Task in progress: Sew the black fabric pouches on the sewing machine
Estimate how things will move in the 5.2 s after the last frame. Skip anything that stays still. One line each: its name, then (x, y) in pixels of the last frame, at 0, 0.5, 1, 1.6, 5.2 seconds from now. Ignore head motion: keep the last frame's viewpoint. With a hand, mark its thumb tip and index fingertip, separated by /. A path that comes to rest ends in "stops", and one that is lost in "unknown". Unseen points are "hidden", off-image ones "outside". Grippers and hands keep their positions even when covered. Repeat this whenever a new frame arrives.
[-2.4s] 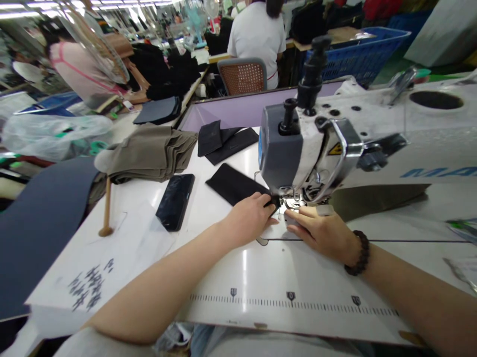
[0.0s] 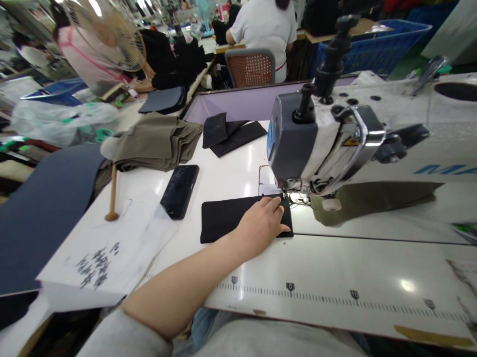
black rectangular fabric pouch: (244, 217) (245, 215) (245, 216) (246, 218) (254, 219)
left hand: (290, 231)/(279, 212) (288, 227)/(280, 223) (292, 231)/(282, 216) (284, 242)/(287, 234) unknown

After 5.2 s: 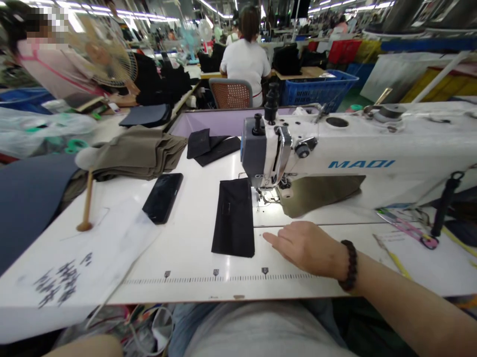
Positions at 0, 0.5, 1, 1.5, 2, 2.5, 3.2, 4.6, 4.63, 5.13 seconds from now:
black rectangular fabric pouch: (234, 216) (234, 216) (235, 214) (242, 207) (246, 194) (246, 190) (246, 190) (245, 186) (245, 186) (242, 178)
right hand: (278, 243)/(268, 237) (265, 231)/(249, 226) (264, 231)/(249, 227) (269, 228)/(261, 226) (272, 218)/(263, 215) (272, 217)/(261, 213) (272, 217)/(261, 211) (273, 221)/(263, 218) (273, 220)/(263, 218) (272, 213)/(261, 206)

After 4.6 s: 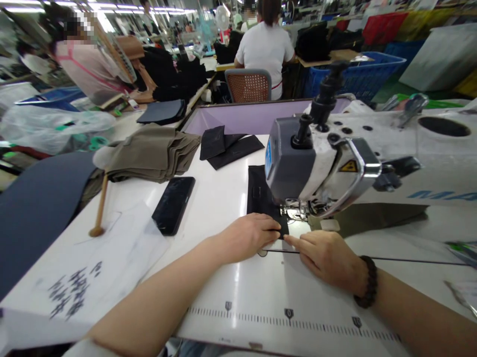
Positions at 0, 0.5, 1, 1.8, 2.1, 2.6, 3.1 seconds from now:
black rectangular fabric pouch: (265, 200) (262, 190) (261, 184) (239, 216) (243, 231) (244, 227) (245, 209)
left hand: (277, 240)/(279, 238) (276, 226)/(279, 224) (276, 219)/(280, 215) unknown
right hand: (300, 247)/(286, 240) (298, 235)/(283, 224) (297, 234)/(282, 222) (298, 234)/(284, 222) (301, 243)/(287, 234) (298, 258)/(288, 252) (300, 241)/(284, 229)

